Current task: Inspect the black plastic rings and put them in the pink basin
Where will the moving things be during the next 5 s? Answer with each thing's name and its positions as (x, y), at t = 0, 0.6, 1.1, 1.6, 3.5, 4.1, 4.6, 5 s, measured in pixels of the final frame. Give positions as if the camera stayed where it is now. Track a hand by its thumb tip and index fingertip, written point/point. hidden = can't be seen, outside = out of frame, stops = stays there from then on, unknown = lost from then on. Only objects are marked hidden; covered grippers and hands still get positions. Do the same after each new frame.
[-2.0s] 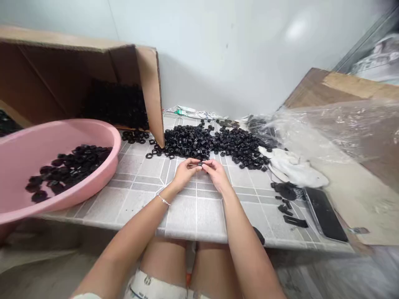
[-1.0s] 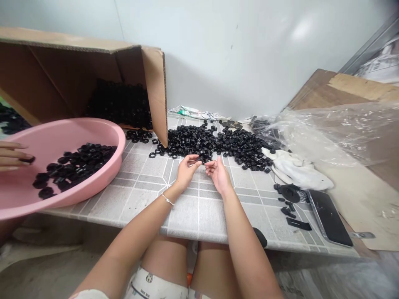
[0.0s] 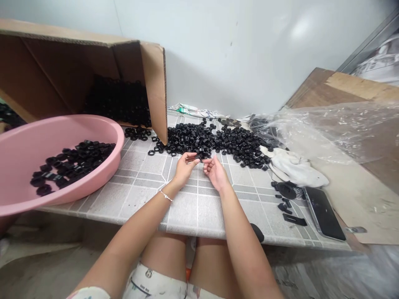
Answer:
left hand: (200, 160)/(196, 155) (206, 166)/(205, 163) (204, 162)/(203, 164) (203, 167)/(206, 163) (207, 171)/(212, 170) (192, 170)/(193, 160) (194, 163)/(194, 162) (195, 164)/(195, 158)
right hand: (215, 153)/(205, 162) (206, 159)/(203, 167) (205, 159)/(204, 167) (207, 157)/(202, 166) (232, 161)/(232, 159) (228, 160)/(229, 156) (217, 150)/(218, 150) (201, 160)/(201, 159)

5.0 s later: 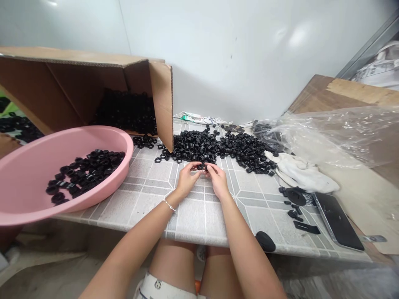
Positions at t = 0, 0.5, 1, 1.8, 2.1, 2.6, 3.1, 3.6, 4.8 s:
left hand: (201, 171)/(201, 164) (203, 173)/(204, 166) (204, 173)/(206, 168) (205, 170)/(204, 167) (203, 167)/(200, 165) (201, 166)/(199, 164) (201, 166)/(198, 164) (202, 167)/(199, 165) (207, 175)/(208, 173)
right hand: (207, 166)/(207, 165) (204, 172)/(203, 167) (205, 172)/(204, 168) (208, 167)/(206, 165) (209, 167)/(207, 167) (208, 171)/(209, 165) (206, 172)/(206, 164) (207, 171)/(207, 168) (207, 168)/(207, 177)

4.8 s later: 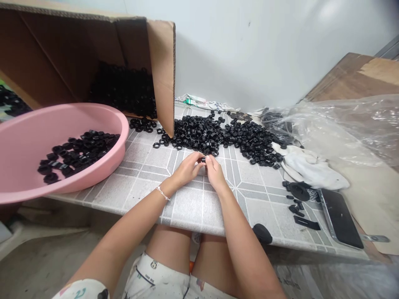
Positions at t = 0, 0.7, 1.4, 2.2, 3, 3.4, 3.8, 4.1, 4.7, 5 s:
black plastic ring: (203, 160) (114, 122) hidden hidden hidden hidden hidden hidden hidden hidden
left hand: (206, 164)/(207, 161) (120, 125)/(123, 119) (180, 149)/(183, 146) (198, 162)/(201, 155) (202, 161)/(204, 156) (204, 161)/(205, 158) (203, 160)/(201, 160) (205, 158)/(203, 159) (197, 152)/(196, 154) (197, 153)/(196, 154)
right hand: (206, 156)/(206, 166) (216, 151)/(207, 160) (232, 155)/(230, 155) (235, 156)/(238, 153) (204, 161)/(203, 156) (205, 157)/(206, 163) (203, 158)/(204, 162) (207, 154)/(208, 166) (209, 154)/(205, 155) (208, 154)/(205, 153)

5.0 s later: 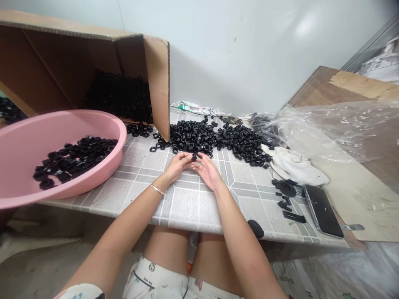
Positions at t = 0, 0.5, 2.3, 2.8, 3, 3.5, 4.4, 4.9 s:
left hand: (193, 156)/(192, 157) (193, 156)/(190, 157) (201, 163)/(201, 158) (201, 163)/(201, 159) (201, 164)/(201, 158) (195, 155)/(193, 151) (119, 131)/(129, 126) (160, 151)/(159, 150)
right hand: (203, 157)/(200, 156) (202, 156)/(198, 160) (205, 155)/(197, 163) (201, 159)/(199, 167) (202, 157)/(198, 165) (212, 152)/(201, 163) (201, 159)/(197, 168) (236, 162)/(242, 157)

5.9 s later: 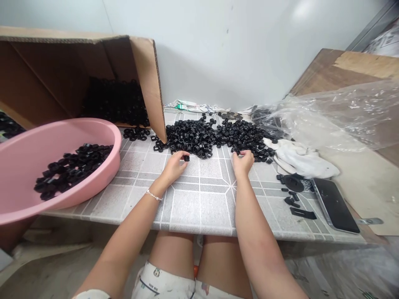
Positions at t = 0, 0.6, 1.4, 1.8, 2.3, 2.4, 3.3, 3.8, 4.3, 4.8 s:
black plastic ring: (186, 158) (195, 162) (195, 163) (196, 165) (196, 165) (196, 163) (193, 157) (197, 162) (196, 163) (197, 167)
small black plastic ring: (240, 155) (199, 159) hidden hidden hidden hidden hidden hidden hidden hidden
left hand: (186, 162)/(190, 156) (197, 166)/(197, 158) (198, 168)/(197, 162) (199, 170)/(199, 164) (199, 169)/(198, 164) (199, 168)/(198, 162) (194, 160)/(192, 155) (198, 165)/(197, 159) (199, 167)/(199, 161) (198, 161)/(196, 168)
right hand: (233, 154)/(238, 154) (198, 162)/(200, 158) (198, 166)/(200, 163) (198, 166)/(200, 168) (197, 166)/(199, 166) (198, 164)/(199, 165) (204, 156)/(198, 157) (201, 159)/(200, 160) (199, 160)/(199, 167) (199, 160)/(201, 169)

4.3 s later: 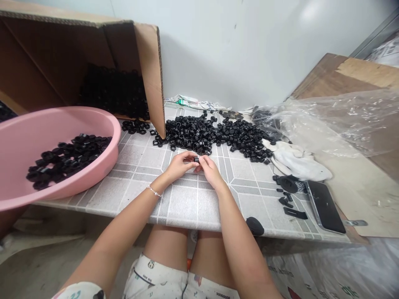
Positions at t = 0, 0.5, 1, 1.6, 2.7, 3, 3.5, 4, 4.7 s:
left hand: (199, 164)/(198, 158) (198, 157)/(195, 165) (199, 159)/(197, 164) (195, 156)/(196, 165) (202, 161)/(196, 164) (201, 165)/(195, 164) (190, 149)/(188, 154) (111, 129)/(113, 123) (174, 155)/(177, 152)
right hand: (199, 157)/(198, 163) (199, 156)/(200, 166) (204, 154)/(202, 164) (202, 154)/(202, 164) (201, 157)/(202, 167) (201, 156)/(200, 167) (210, 150)/(200, 164) (206, 152)/(198, 164) (235, 161)/(244, 154)

